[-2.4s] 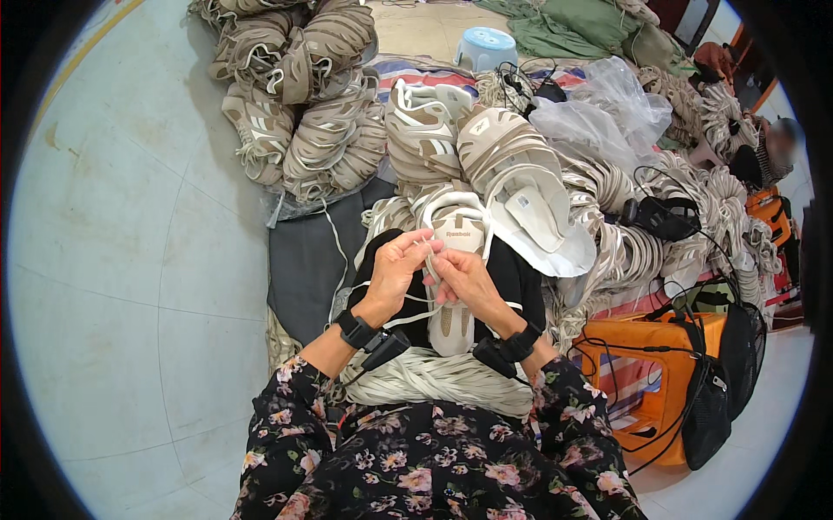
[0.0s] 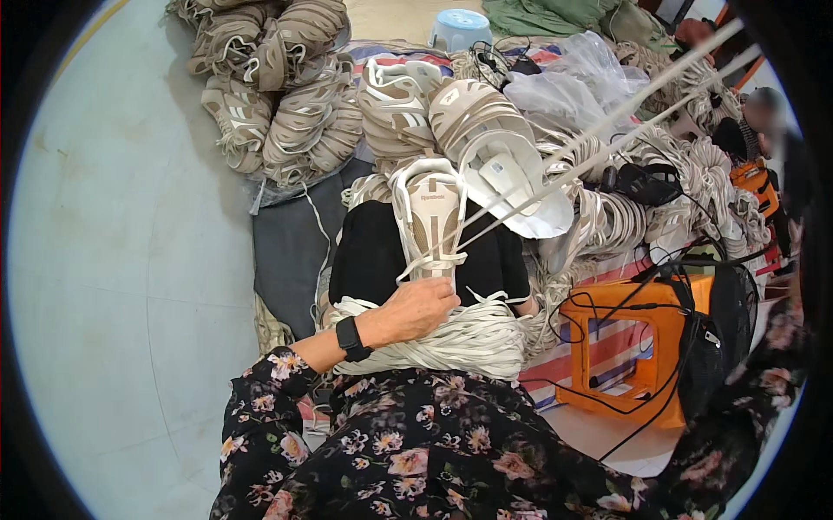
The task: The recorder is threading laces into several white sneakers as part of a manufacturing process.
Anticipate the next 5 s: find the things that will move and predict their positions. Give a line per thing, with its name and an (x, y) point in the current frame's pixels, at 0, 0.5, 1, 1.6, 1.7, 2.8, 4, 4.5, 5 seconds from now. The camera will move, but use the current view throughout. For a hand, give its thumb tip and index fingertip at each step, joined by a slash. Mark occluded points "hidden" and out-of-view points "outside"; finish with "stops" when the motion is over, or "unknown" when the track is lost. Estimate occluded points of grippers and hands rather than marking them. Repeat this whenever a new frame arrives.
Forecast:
white shoelace: hidden (452, 253) (446, 249) (437, 255) (437, 254) (435, 251) (454, 246) (411, 263) (432, 264)
left hand: (438, 316)/(451, 299) (446, 232)/(451, 224) (298, 129)/(301, 158) (324, 228)/(328, 230) (331, 226)/(335, 228) (389, 242)/(376, 244) (144, 318)/(145, 324) unknown

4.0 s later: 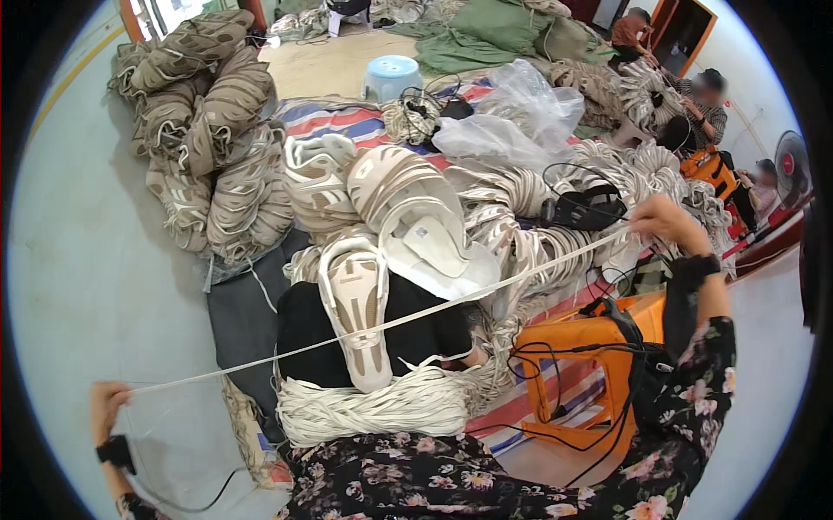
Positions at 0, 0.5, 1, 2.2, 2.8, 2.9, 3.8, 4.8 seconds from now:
white shoelace: (363, 334) (361, 323) (343, 354) (375, 328) (356, 338) (357, 338) (361, 335) (368, 331)
right hand: (634, 230)/(636, 228) (787, 227)/(790, 219) (564, 235)/(556, 197) (386, 317)/(391, 315) (364, 323)/(359, 319) (364, 323)/(357, 318) (436, 219)/(437, 215) (491, 208)/(488, 195)

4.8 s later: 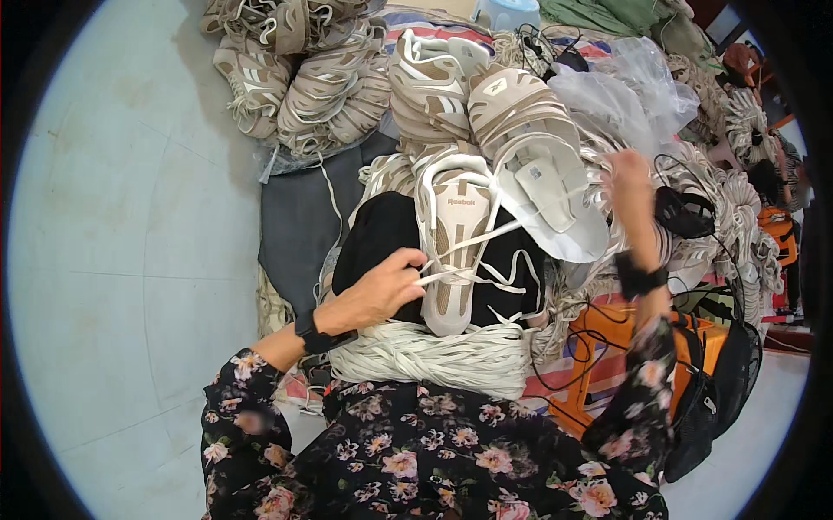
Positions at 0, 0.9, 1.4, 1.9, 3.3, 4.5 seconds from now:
white shoelace: (452, 269) (443, 270) (451, 264) (468, 265) (452, 255) (455, 259)
left hand: (420, 294)/(415, 290) (425, 280)/(411, 276) (441, 264)/(428, 259) (466, 255)/(472, 243) (383, 231)/(382, 210) (446, 264)/(425, 235)
right hand: (608, 174)/(608, 160) (467, 251)/(457, 238) (473, 248)/(470, 221) (481, 267)/(485, 242) (495, 286)/(495, 267) (524, 263)/(521, 273)

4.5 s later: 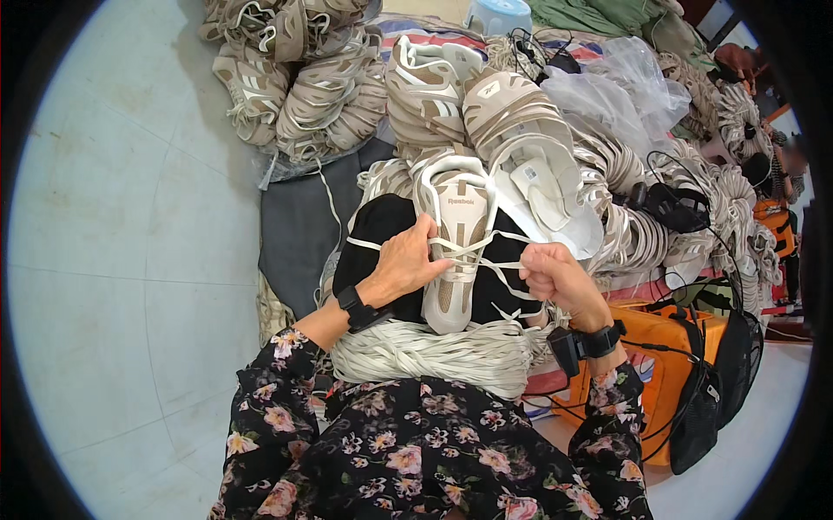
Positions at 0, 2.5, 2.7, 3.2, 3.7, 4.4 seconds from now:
white shoelace: (457, 257) (519, 324) (453, 271) (459, 257) (461, 258) (436, 260)
left hand: (448, 263)/(428, 235) (55, 279)/(53, 267) (150, 220)/(154, 204) (459, 227)/(463, 228) (468, 233)/(472, 233) (419, 251)/(420, 256)
right hand: (525, 260)/(522, 270) (792, 266)/(794, 248) (694, 221)/(691, 197) (484, 250)/(480, 250) (482, 249)/(483, 253) (453, 253)/(442, 238)

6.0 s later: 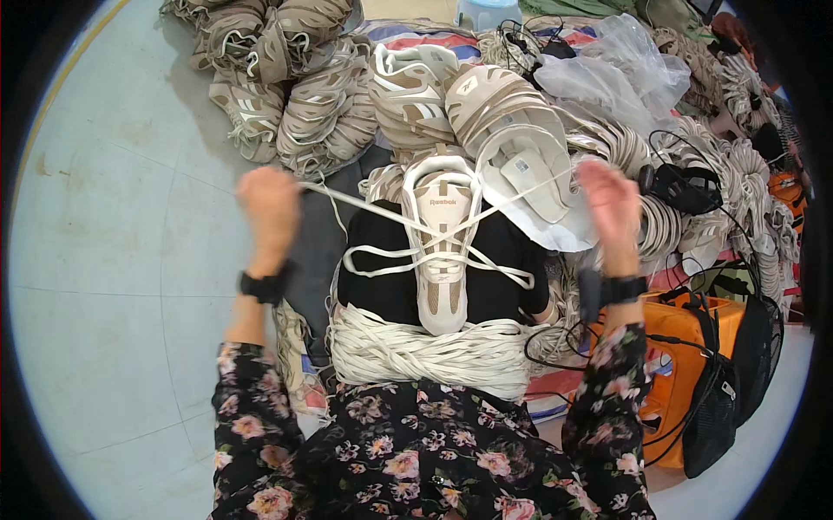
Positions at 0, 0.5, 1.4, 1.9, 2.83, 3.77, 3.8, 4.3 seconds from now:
left hand: (297, 193)/(292, 192) (385, 232)/(384, 217) (230, 197)/(228, 198) (404, 281)/(413, 260) (415, 253)/(404, 248) (405, 235)/(399, 236) (404, 234)/(398, 236) (215, 277)/(216, 276)
right hand: (610, 175)/(598, 171) (480, 290)/(479, 263) (485, 243)/(481, 220) (573, 189)/(575, 191) (454, 243)/(466, 244) (504, 218)/(494, 223) (510, 212)/(498, 215) (744, 187)/(745, 168)

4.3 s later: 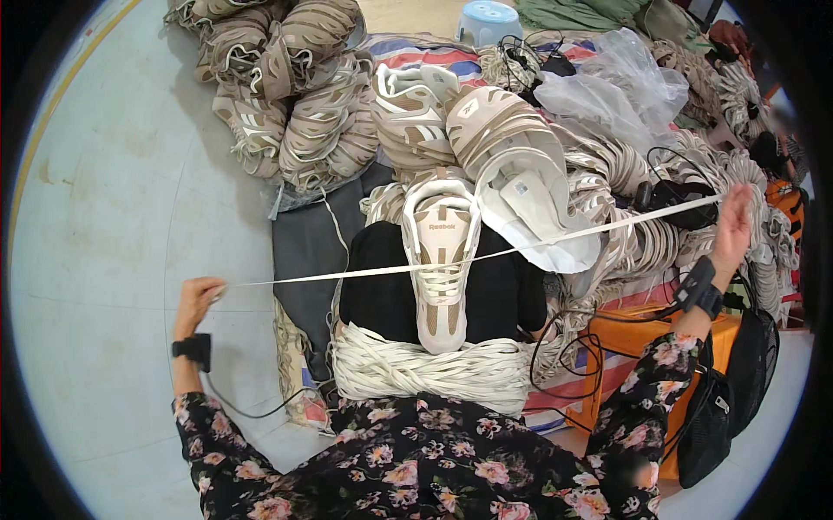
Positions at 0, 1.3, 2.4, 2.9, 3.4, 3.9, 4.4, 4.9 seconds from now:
white shoelace: (441, 269) (452, 271) (424, 278) (427, 279) (443, 274) (446, 271) (437, 277) (437, 275)
left hand: (218, 291)/(219, 289) (451, 247)/(451, 252) (412, 269)/(411, 278) (416, 269)/(410, 279) (448, 259)/(453, 254) (438, 256)/(435, 250) (434, 232)/(430, 227) (437, 216)/(433, 207)
right hand: (740, 204)/(742, 185) (476, 263)/(475, 265) (436, 267)/(430, 258) (431, 266)/(427, 257) (472, 247)/(468, 230) (468, 271)/(463, 245) (429, 330)/(428, 322) (461, 256)/(462, 252)

